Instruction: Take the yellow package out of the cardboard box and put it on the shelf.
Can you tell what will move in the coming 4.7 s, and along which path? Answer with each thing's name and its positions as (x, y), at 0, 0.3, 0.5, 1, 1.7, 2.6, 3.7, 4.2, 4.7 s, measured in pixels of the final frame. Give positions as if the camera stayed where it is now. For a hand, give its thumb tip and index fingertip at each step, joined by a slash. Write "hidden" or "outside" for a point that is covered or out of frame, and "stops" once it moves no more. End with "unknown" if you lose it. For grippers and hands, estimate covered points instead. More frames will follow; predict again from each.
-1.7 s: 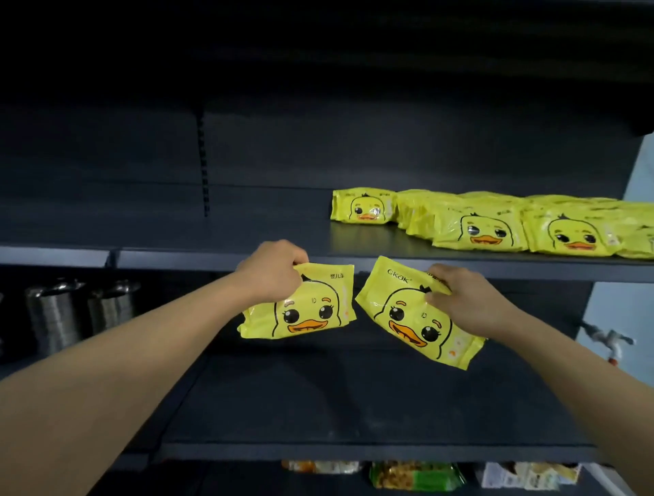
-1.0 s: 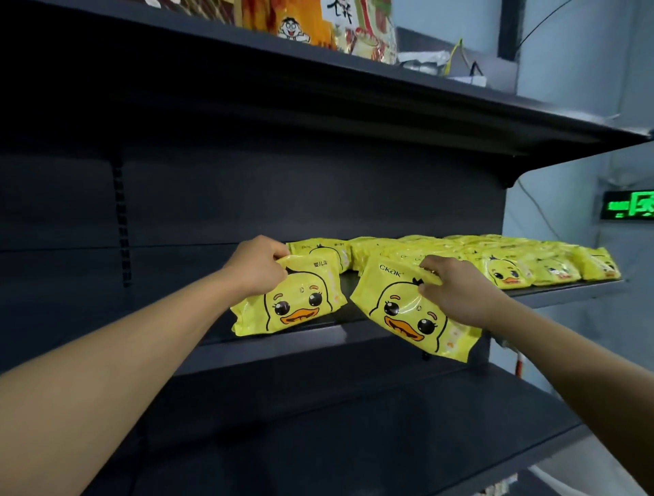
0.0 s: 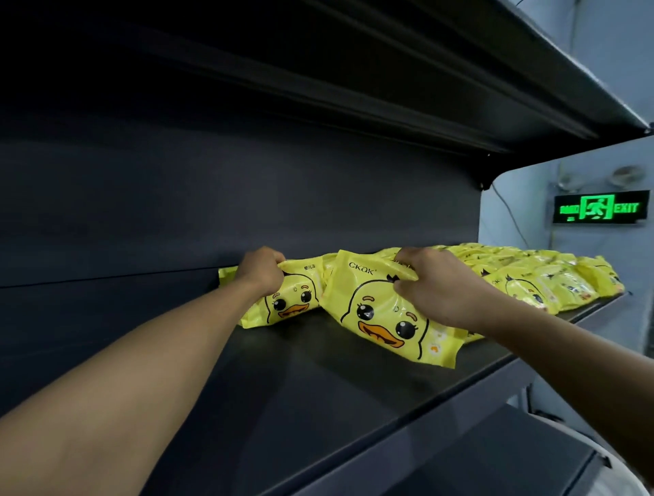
yellow duck-print wipes pack: (286, 294) (268, 295) (243, 294) (243, 294) hidden hidden hidden hidden hidden
yellow duck-print wipes pack: (388, 312) (347, 299) (302, 292) (285, 304) (362, 350) stops
left hand: (273, 274)/(286, 268) (267, 273)/(268, 260) (241, 260)/(244, 249) (219, 271)/(225, 261) (347, 333)/(354, 317) outside unknown
right hand: (394, 273)/(386, 267) (353, 271)/(344, 265) (317, 266)/(309, 270) (298, 281)/(288, 259) (444, 383)/(427, 330) outside outside outside outside

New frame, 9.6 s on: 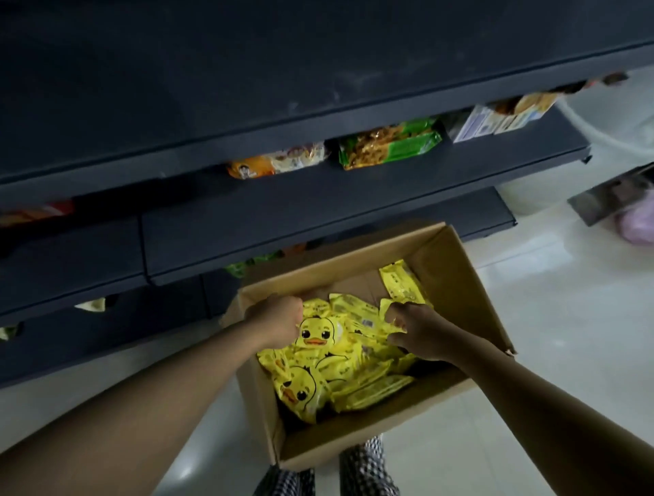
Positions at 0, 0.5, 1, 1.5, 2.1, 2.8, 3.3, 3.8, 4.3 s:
yellow duck-print wipes pack: (402, 283) (402, 283) (402, 283) (399, 280) (398, 280) (376, 301) (368, 312) (370, 321) (374, 333)
left hand: (298, 329)/(299, 327) (321, 322)/(321, 308) (322, 330)/(313, 311) (326, 316)/(319, 298) (324, 319)/(313, 304) (316, 320)/(306, 309) (310, 313)/(300, 304) (306, 315)/(295, 303) (311, 315)/(301, 304)
right hand: (385, 334)/(385, 316) (407, 323)/(406, 310) (407, 307)/(404, 292) (417, 302)/(408, 293) (409, 290)/(406, 289) (383, 306)/(392, 287) (387, 316)/(386, 315) (374, 301)/(356, 290) (377, 319)/(367, 299)

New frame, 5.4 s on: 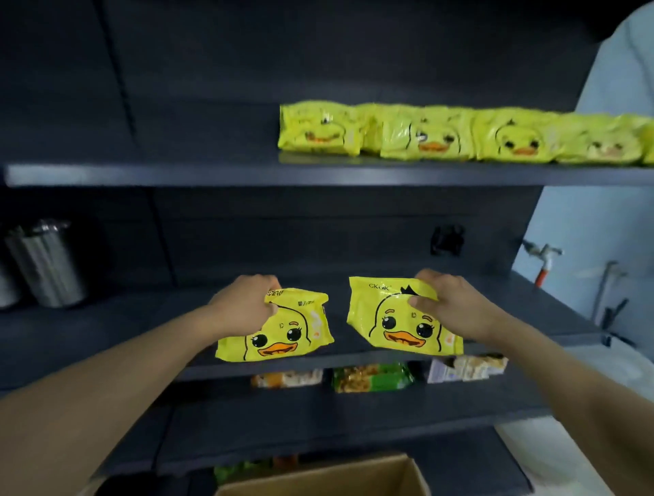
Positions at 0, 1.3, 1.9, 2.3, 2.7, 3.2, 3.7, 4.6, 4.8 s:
yellow duck-print wipes pack: (278, 327) (233, 122) (325, 133) (342, 139) (343, 144) (342, 131) stops
yellow duck-print wipes pack: (404, 317) (335, 132) hidden hidden hidden hidden hidden hidden hidden
left hand: (277, 303)/(281, 295) (228, 88)/(235, 84) (320, 97)/(323, 84) (334, 116)/(340, 109) (331, 115)/(334, 98) (339, 144)/(349, 125) (311, 341)/(315, 328) outside outside
right hand: (407, 295)/(409, 285) (330, 116)/(339, 100) (390, 92)/(397, 63) (411, 120)/(424, 92) (400, 128)/(417, 93) (390, 198)/(402, 164) (359, 368)/(362, 335) outside outside

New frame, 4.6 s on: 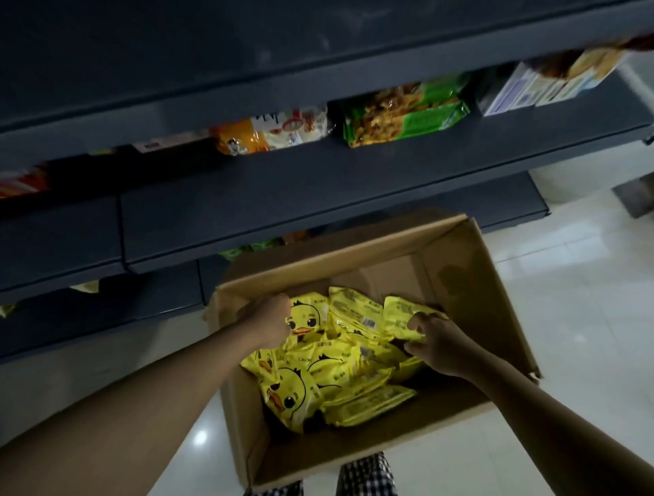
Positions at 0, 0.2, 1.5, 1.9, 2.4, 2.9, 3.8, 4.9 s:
yellow duck-print wipes pack: (305, 317) (305, 317) (309, 316) (307, 318) (312, 316) (319, 307) hidden hidden
yellow duck-print wipes pack: (409, 317) (409, 317) (387, 298) (387, 289) (405, 292) (416, 282) hidden hidden
left hand: (291, 325)/(289, 310) (298, 315)/(297, 296) (306, 298)/(305, 284) (303, 302)/(299, 290) (310, 300)/(305, 297) (312, 283)/(306, 265) unknown
right hand: (402, 344)/(408, 326) (405, 326)/(409, 310) (399, 295)/(403, 285) (388, 309)/(403, 285) (406, 289)/(414, 296) (424, 277)/(432, 271) unknown

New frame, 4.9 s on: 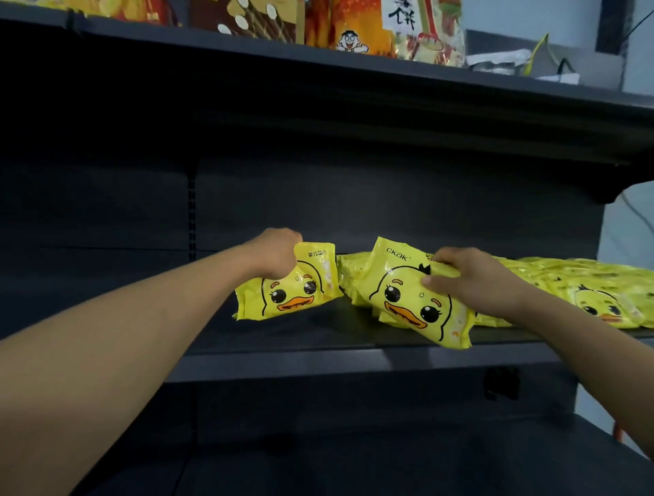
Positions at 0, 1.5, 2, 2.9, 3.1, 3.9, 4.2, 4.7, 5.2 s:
yellow duck-print wipes pack: (290, 283) (284, 269) (284, 269) hidden hidden hidden hidden hidden hidden
yellow duck-print wipes pack: (417, 294) (307, 266) (306, 271) (317, 288) (322, 295) hidden hidden hidden hidden
left hand: (284, 254)/(294, 256) (272, 243)/(274, 235) (270, 249)/(273, 241) (332, 294)/(337, 277) (376, 371)/(379, 351) outside outside outside outside
right hand: (419, 275)/(420, 270) (314, 256)/(315, 252) (315, 263)/(314, 250) (390, 319)/(392, 280) (447, 411)/(442, 359) outside outside outside outside

